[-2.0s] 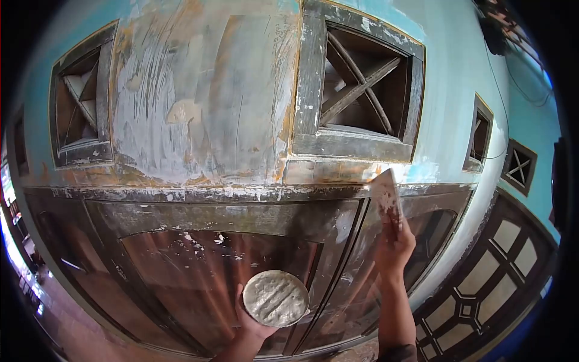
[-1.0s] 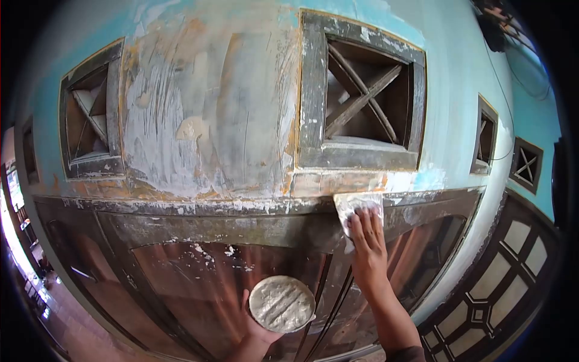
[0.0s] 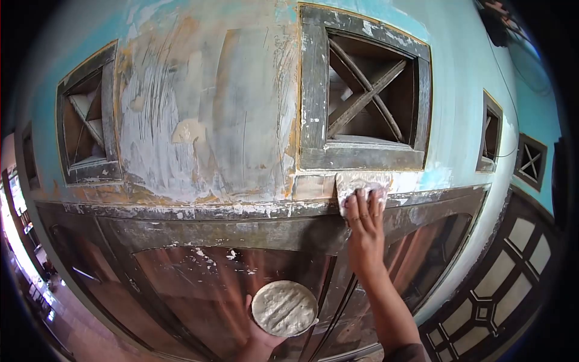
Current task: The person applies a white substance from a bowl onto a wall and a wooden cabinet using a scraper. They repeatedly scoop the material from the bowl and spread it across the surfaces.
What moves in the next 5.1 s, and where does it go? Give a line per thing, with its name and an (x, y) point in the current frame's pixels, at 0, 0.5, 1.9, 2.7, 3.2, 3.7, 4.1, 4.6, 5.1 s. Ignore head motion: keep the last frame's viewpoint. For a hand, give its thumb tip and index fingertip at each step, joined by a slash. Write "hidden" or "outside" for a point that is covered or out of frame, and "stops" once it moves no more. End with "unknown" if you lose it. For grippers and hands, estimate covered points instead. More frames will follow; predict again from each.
round bowl of white putty: (284, 309) (283, 311) (273, 312) (278, 309) (283, 312) (274, 312) (267, 307) (242, 309) (234, 313)
flat red putty scraper: (362, 191) (386, 208) (408, 213) (379, 207) (365, 203) (343, 207) (333, 199) (325, 198) (313, 212)
left hand: (249, 295)/(285, 286) (248, 299)/(283, 290) (239, 301)/(273, 292) (245, 297)/(279, 288) (249, 300)/(284, 292) (238, 301)/(274, 291) (228, 295)/(264, 285) (206, 294)/(238, 284) unknown
right hand: (359, 223)/(352, 197) (398, 225)/(395, 213) (407, 232)/(413, 218) (375, 229)/(372, 209) (356, 226)/(356, 206) (340, 232)/(335, 211) (330, 227)/(322, 202) (321, 226)/(313, 204) (309, 237)/(299, 215)

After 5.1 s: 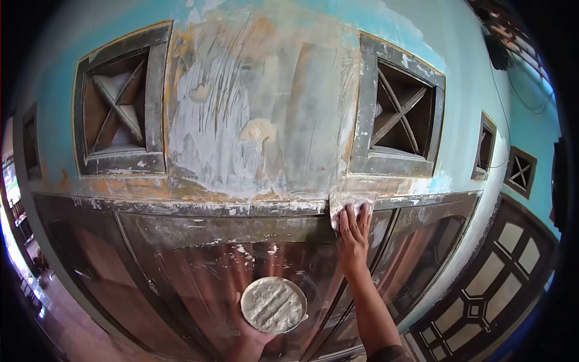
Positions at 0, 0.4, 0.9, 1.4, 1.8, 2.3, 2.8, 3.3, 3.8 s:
round bowl of white putty: (277, 305) (272, 309) (269, 314) (265, 314) (266, 313) (260, 313) stops
flat red putty scraper: (352, 209) (337, 267) (308, 286) (303, 285) (299, 291) (332, 279) (309, 305) (277, 312) (277, 311)
right hand: (346, 231)/(342, 211) (345, 281)/(346, 269) (313, 296)/(310, 290) (310, 290)/(307, 288) (309, 295)/(303, 290) (341, 288)/(338, 281) (311, 294)/(306, 287) (293, 324)/(281, 312) (291, 329)/(275, 318)

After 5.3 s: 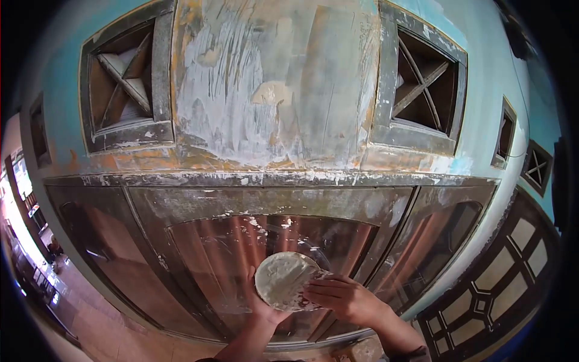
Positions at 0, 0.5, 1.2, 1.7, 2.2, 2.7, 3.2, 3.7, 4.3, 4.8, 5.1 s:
round bowl of white putty: (288, 281) (317, 282) (337, 276) (329, 271) (332, 271) (333, 271) (327, 274) (329, 274) (332, 275) (328, 280) (328, 281)
flat red putty scraper: (309, 290) (354, 251) (437, 175) (431, 172) (435, 183) (431, 189) (435, 186) (441, 186) (437, 175) (436, 174) (421, 189)
left hand: (250, 269)/(287, 259) (280, 267)/(314, 257) (304, 263)/(337, 254) (298, 259)/(330, 249) (303, 259)/(334, 250) (303, 259)/(333, 250) (298, 260)/(327, 251) unknown
right hand: (328, 306)/(307, 293) (371, 254)/(363, 243) (432, 199)/(432, 179) (427, 193)/(425, 175) (429, 205)/(433, 189) (426, 205)/(426, 193) (428, 202)/(430, 192) (433, 202)/(436, 193) (429, 195)/(432, 181) (428, 193)/(430, 180) (413, 205)/(413, 191)

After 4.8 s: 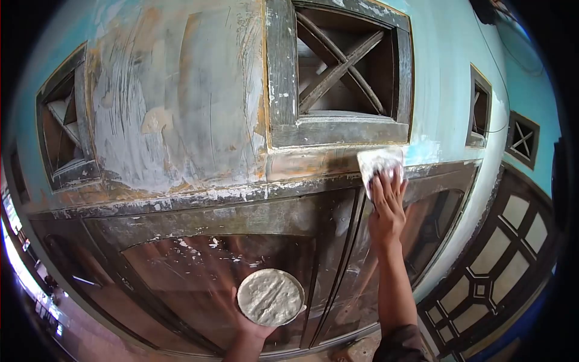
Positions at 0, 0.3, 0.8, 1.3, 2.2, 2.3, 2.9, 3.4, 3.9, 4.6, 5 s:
round bowl of white putty: (271, 298) (270, 299) (272, 300) (267, 301) (259, 306) (259, 306) (260, 307) (253, 307) (231, 309) (171, 303) (156, 303)
flat red putty scraper: (381, 169) (367, 188) (358, 187) (353, 163) (334, 194) (340, 196) (335, 174) (317, 181) (303, 181) (224, 293) (170, 310)
left hand: (232, 289)/(265, 276) (233, 292)/(266, 280) (235, 291)/(269, 278) (231, 294)/(266, 283) (223, 297)/(257, 286) unknown
right hand: (375, 194)/(373, 178) (362, 209)/(357, 193) (353, 210)/(347, 191) (345, 198)/(337, 176) (329, 221)/(321, 203) (330, 223)/(327, 205) (328, 204)/(322, 183) (314, 214)/(304, 192) (303, 215)/(288, 192) (247, 313)/(220, 301) (196, 325)/(171, 314)

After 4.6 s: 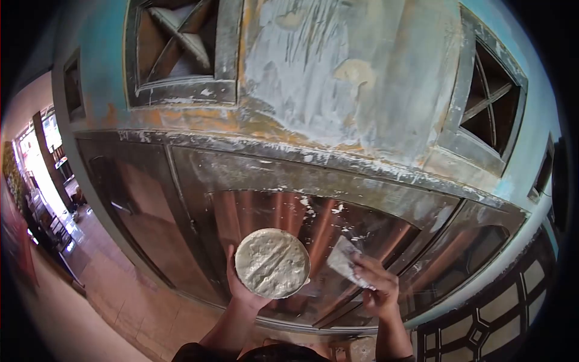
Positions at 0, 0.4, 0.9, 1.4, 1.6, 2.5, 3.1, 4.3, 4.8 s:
round bowl of white putty: (271, 263) (253, 262) (250, 266) (264, 264) (267, 265) (295, 275) (316, 273) (326, 265) (331, 265)
flat red putty scraper: (351, 262) (278, 272) (271, 274) (284, 273) (285, 273) (341, 247) (474, 215) (479, 202) (478, 204)
left hand: (231, 248)/(268, 237) (215, 248)/(251, 236) (211, 251)/(248, 239) (225, 250)/(263, 240) (228, 249)/(266, 240) (257, 256)/(296, 249) (280, 257)/(317, 250) (293, 251)/(325, 240) (299, 251)/(331, 241)
right hand: (361, 285)/(354, 270) (304, 292)/(283, 278) (295, 294)/(272, 281) (305, 292)/(284, 278) (307, 290)/(287, 279) (355, 256)/(352, 246) (465, 238)/(472, 223) (471, 217)/(475, 204) (468, 216)/(473, 204)

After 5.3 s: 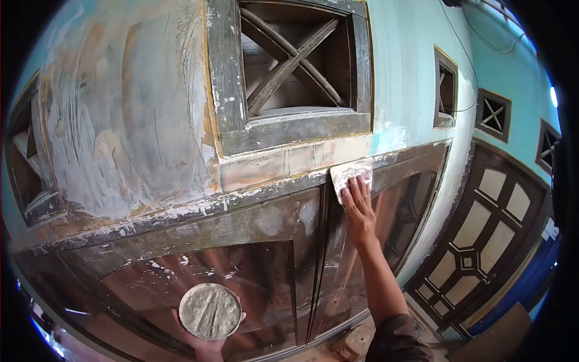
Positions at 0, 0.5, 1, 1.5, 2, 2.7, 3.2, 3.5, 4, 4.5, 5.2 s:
round bowl of white putty: (210, 311) (209, 313) (209, 316) (208, 318) (207, 321) (208, 322) (208, 323) (200, 323) (187, 322) (179, 323) (189, 332)
flat red putty scraper: (351, 179) (345, 179) (333, 183) (332, 185) (331, 183) (309, 188) (302, 184) (295, 175) (288, 181) (278, 186) (225, 295)
left hand: (173, 310)/(201, 289) (172, 312)/(198, 290) (172, 314)/(199, 294) (171, 318)/(196, 297) (168, 323)/(192, 300) unknown
right hand: (348, 200)/(344, 187) (341, 201)/(334, 187) (332, 206)/(322, 191) (328, 206)/(322, 193) (329, 208)/(319, 190) (306, 217)/(294, 201) (299, 216)/(285, 198) (299, 208)/(282, 191) (284, 210)/(272, 195) (276, 213)/(263, 198) (238, 305)/(240, 296)

